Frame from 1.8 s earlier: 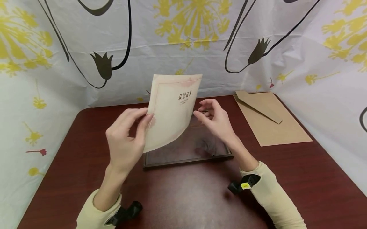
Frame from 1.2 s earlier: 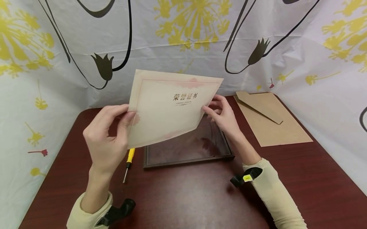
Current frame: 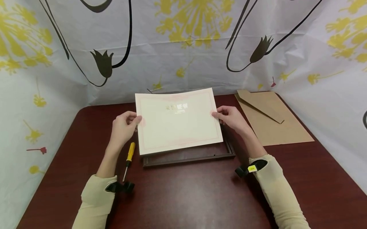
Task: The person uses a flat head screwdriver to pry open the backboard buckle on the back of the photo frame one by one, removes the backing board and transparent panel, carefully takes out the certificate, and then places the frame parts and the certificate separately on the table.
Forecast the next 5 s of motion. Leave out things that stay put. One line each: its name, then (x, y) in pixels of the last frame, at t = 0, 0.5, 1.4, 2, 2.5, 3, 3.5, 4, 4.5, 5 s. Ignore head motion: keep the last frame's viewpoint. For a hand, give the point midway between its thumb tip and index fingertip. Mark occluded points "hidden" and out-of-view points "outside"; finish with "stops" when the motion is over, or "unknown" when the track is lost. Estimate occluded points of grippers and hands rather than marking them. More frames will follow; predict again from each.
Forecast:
cream paper certificate: (178, 123) (184, 130) (187, 145) (190, 149) (196, 118) (205, 98) (208, 99) (207, 101) (207, 106) (208, 110)
dark brown photo frame: (186, 153) (188, 153) (190, 170) (193, 177) (198, 161) stops
transparent plastic panel: (188, 153) (202, 153) (205, 171) (199, 179) (197, 161) stops
left hand: (144, 117) (151, 126) (151, 143) (153, 146) (160, 121) (170, 105) (175, 103) (177, 112) (179, 120) (180, 119)
right hand: (216, 115) (220, 120) (226, 134) (230, 137) (237, 113) (246, 99) (247, 98) (245, 106) (244, 113) (246, 116)

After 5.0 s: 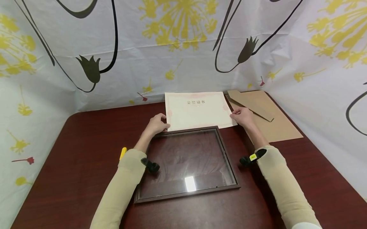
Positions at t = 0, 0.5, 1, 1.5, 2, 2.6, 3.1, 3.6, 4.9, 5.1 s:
left hand: (171, 121) (174, 121) (178, 124) (178, 124) (169, 123) (154, 126) (145, 135) (144, 145) (144, 140) (143, 139)
right hand: (236, 115) (239, 116) (241, 116) (241, 116) (240, 117) (229, 120) (222, 127) (219, 131) stops

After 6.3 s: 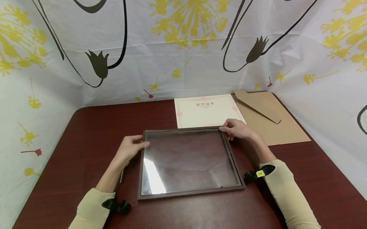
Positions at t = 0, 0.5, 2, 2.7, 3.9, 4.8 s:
transparent plastic panel: (188, 160) (188, 161) (186, 159) (177, 152) (142, 115) (133, 112)
left hand: (150, 139) (150, 142) (154, 142) (145, 135) (110, 102) (97, 98)

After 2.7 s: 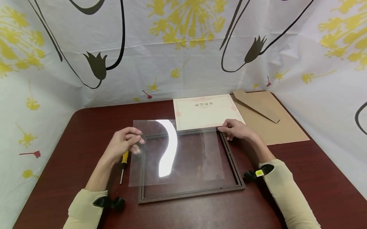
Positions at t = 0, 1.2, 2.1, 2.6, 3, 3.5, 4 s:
transparent plastic panel: (176, 152) (141, 116) (131, 112) (132, 113) (133, 116) (136, 121) (138, 121)
left hand: (144, 135) (109, 103) (95, 99) (100, 99) (99, 101) (107, 109) (110, 115)

